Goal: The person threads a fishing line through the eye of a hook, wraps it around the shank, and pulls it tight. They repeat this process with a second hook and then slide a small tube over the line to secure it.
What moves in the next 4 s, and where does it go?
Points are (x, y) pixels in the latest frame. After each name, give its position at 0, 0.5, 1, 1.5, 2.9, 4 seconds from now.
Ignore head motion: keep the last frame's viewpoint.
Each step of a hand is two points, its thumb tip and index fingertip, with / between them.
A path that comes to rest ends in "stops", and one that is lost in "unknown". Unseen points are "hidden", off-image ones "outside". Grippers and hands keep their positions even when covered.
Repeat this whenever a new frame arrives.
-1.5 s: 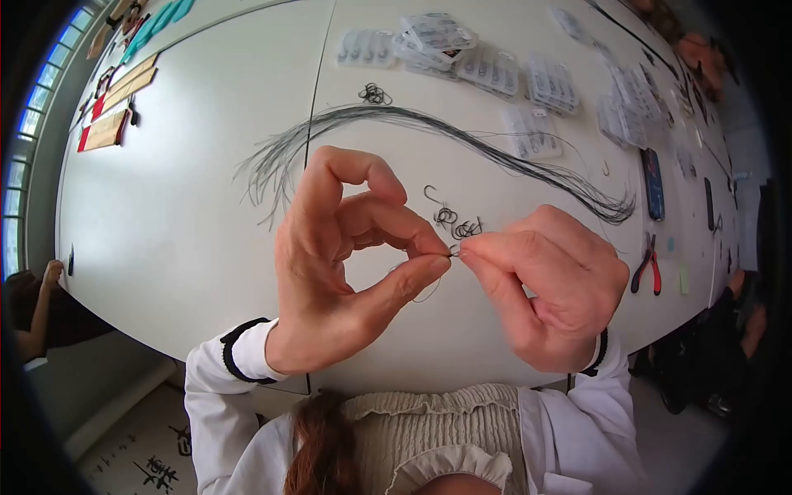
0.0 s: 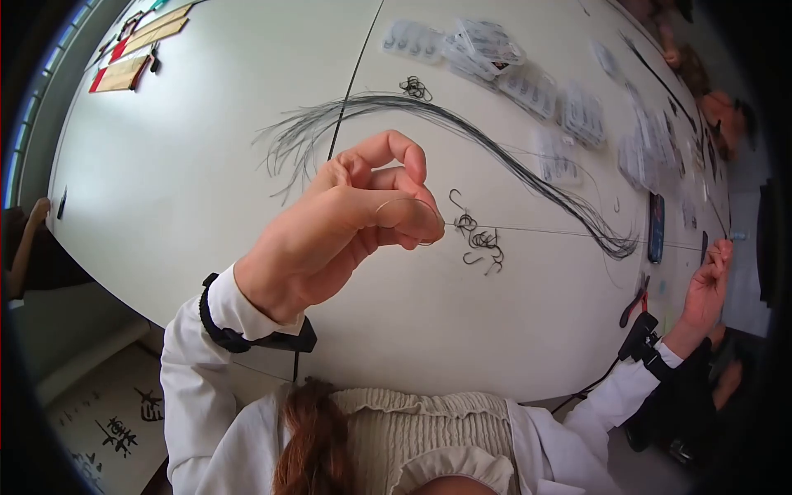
black fishing hook: (442, 225) (435, 227) (452, 285) (460, 277) (467, 267) (467, 272)
thin dark fishing line strand: (563, 234) (558, 244) (506, 168) (509, 160) (499, 162) (503, 162)
left hand: (417, 226)/(415, 174) (417, 233)/(401, 172) (444, 296)/(426, 198) (441, 284)/(419, 176) (460, 248)/(443, 248) (442, 277)/(443, 262)
right hand: (723, 261)/(726, 254) (707, 281)/(707, 269) (489, 295)/(483, 290) (506, 320)/(519, 228) (493, 261)/(491, 266) (485, 277)/(482, 270)

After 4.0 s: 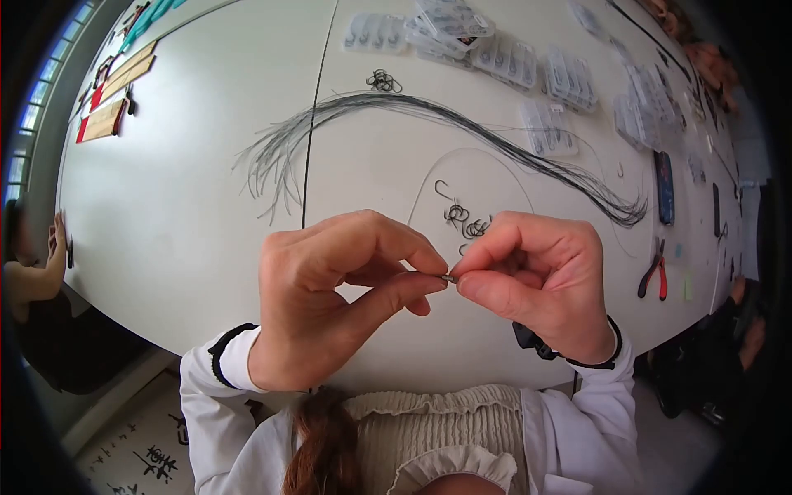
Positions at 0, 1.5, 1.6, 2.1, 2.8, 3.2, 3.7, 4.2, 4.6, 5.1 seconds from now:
black fishing hook: (447, 278) (449, 278) (449, 280) (449, 276) (438, 263) (440, 234) (132, 252) (98, 255) (89, 256) (89, 256)
thin dark fishing line strand: (470, 148) (469, 148) (470, 148) (470, 147) (473, 149) (443, 230) (339, 272) (176, 289) (210, 302) (210, 302)
left hand: (421, 286)/(418, 271) (425, 283)/(416, 283) (427, 285)/(417, 284) (436, 289)/(421, 284) (409, 266)/(412, 266) (373, 226)/(368, 232) (137, 238)/(138, 238) (101, 210)/(99, 204) (79, 203)/(72, 191) (625, 413)/(679, 393)
right hand: (467, 282)/(463, 274) (467, 283)/(467, 279) (461, 283)/(462, 280) (461, 277)/(468, 278) (470, 269)/(472, 273) (542, 243)/(544, 243) (584, 296)/(592, 296) (337, 337)/(340, 343) (389, 312)/(372, 292) (557, 149)/(550, 139)

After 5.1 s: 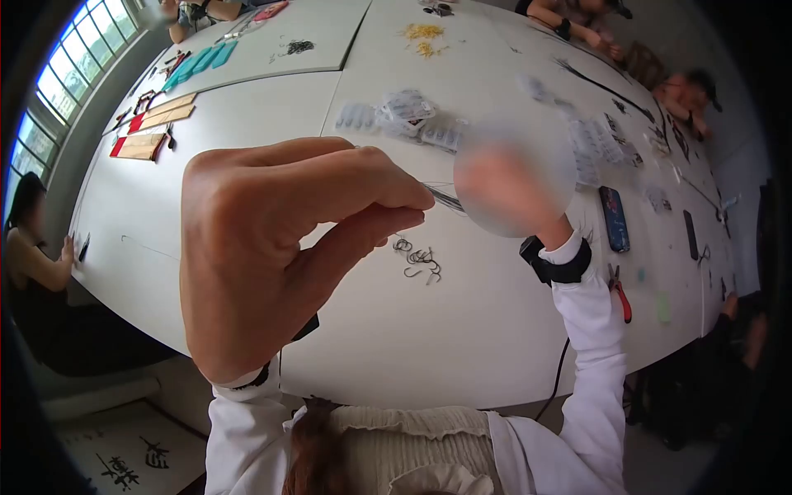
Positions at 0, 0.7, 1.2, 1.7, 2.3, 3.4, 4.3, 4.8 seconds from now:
thin dark fishing line strand: hidden (419, 181) (425, 167) (502, 141) (459, 179) (461, 161) (464, 168) (427, 192)
left hand: (385, 212)/(411, 196) (378, 153)/(383, 151) (399, 159)/(402, 152) (408, 162)/(409, 160) (426, 176)/(422, 175) (418, 256)/(415, 248) (421, 255)/(418, 252) (423, 213)/(420, 209)
right hand: (474, 188)/(468, 182) (439, 194)/(440, 193) (449, 165)/(454, 164) (588, 130)/(596, 126) (432, 192)/(426, 149) (480, 160)/(482, 167) (487, 167)/(486, 169) (447, 198)/(447, 194)

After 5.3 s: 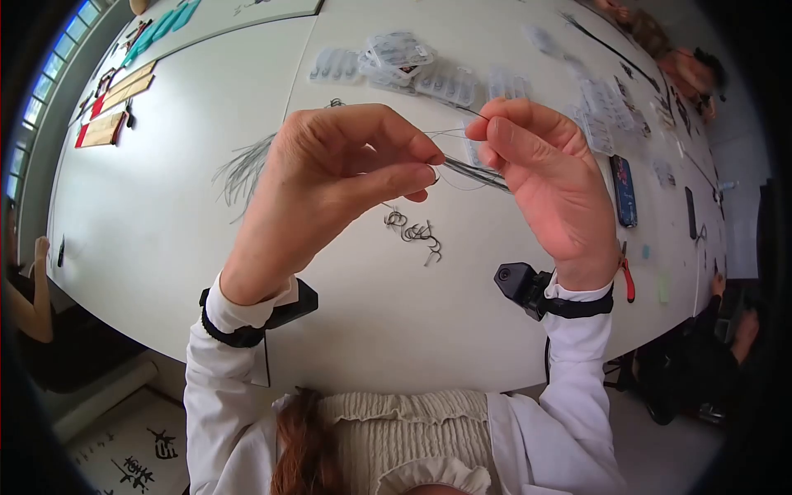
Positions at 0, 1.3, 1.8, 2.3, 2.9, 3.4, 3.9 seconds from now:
thin dark fishing line strand: (468, 110) (421, 182) (417, 202) (408, 214) (440, 172) (453, 199) (465, 203)
black fishing hook: (434, 174) (409, 127) (435, 199) (430, 199) (427, 174) (437, 200) (437, 204)
left hand: (430, 178)/(421, 171) (416, 145)/(403, 158) (436, 193)/(423, 203) (440, 169)/(429, 196) (419, 183)/(405, 189) (406, 204)/(407, 202) (400, 209)/(407, 205)
right hand: (505, 129)/(480, 123) (462, 189)/(457, 181) (454, 184)/(448, 170) (461, 177)/(460, 173) (465, 183)/(456, 163) (472, 233)/(473, 194) (528, 241)/(523, 172)

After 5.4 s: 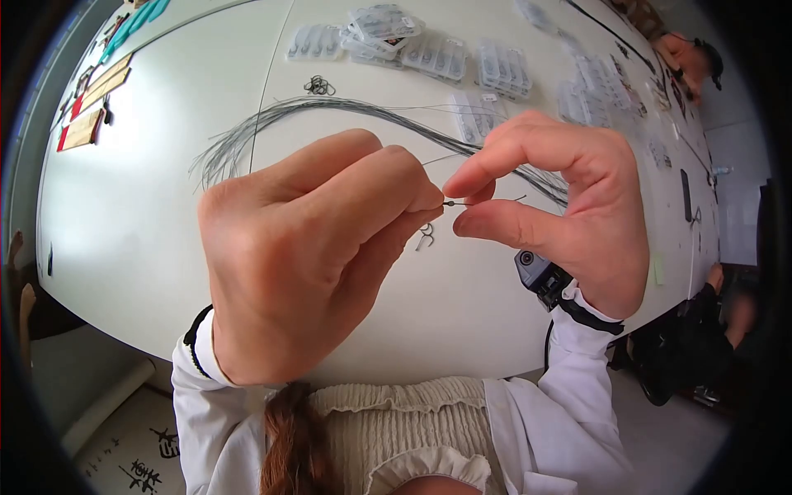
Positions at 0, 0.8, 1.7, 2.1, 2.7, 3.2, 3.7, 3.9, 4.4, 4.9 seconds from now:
thin dark fishing line strand: (463, 203) (443, 193) (343, 217) (324, 193) (509, 122) (472, 277) (470, 171) (472, 170) (471, 173) (480, 194)
black fishing hook: (445, 203) (442, 193) (317, 46) (340, 79) (372, 111) (446, 174) (448, 179) (449, 180) (447, 182) (453, 199)
left hand: (397, 207)/(399, 198) (415, 211)/(416, 185) (278, 60)/(298, 66) (302, 95)/(304, 106) (363, 119)/(344, 132) (413, 176)/(407, 179) (422, 184)/(415, 189) (420, 188)/(414, 190) (415, 193)/(416, 188) (419, 206)/(425, 201)
right hand: (470, 231)/(465, 194) (465, 192)/(468, 190) (414, 212)/(421, 222) (412, 136)/(344, 197) (696, 108)/(692, 88) (507, 204)/(503, 192) (529, 180)/(493, 137) (532, 182)/(502, 145) (537, 188)/(520, 156) (554, 206)/(532, 175)

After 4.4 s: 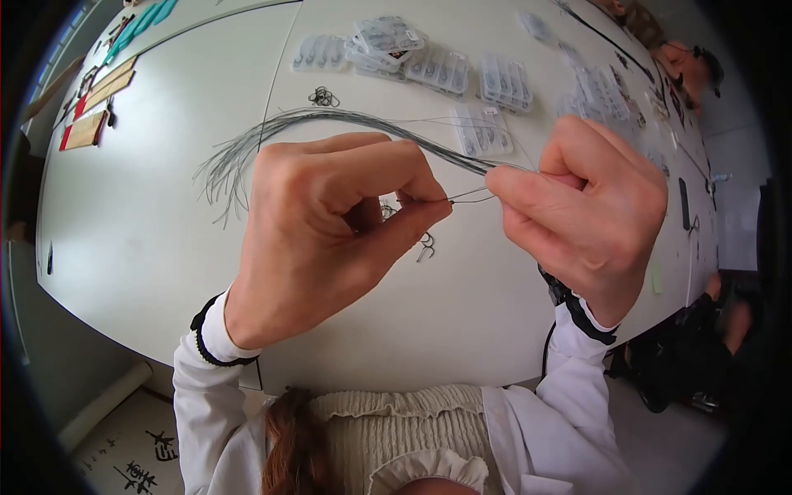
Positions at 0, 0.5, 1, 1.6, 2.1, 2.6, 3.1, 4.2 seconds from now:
thin dark fishing line strand: (471, 192) (479, 212) (471, 208) (455, 199) (451, 187) (453, 188) (441, 201) (420, 209)
black fishing hook: (448, 200) (454, 217) (448, 218) (452, 199) (441, 199) (444, 198) (438, 204) (436, 208)
left hand: (417, 210)/(418, 206) (420, 223)/(427, 218) (409, 225)/(412, 217) (425, 216)/(417, 199) (408, 124)/(422, 190) (427, 166)/(417, 199) (447, 227)/(437, 197) (380, 99)/(428, 191)
right hand: (535, 205)/(519, 176) (550, 223)/(529, 194) (466, 263)/(455, 191) (468, 196)/(472, 200) (476, 187)/(480, 193) unknown

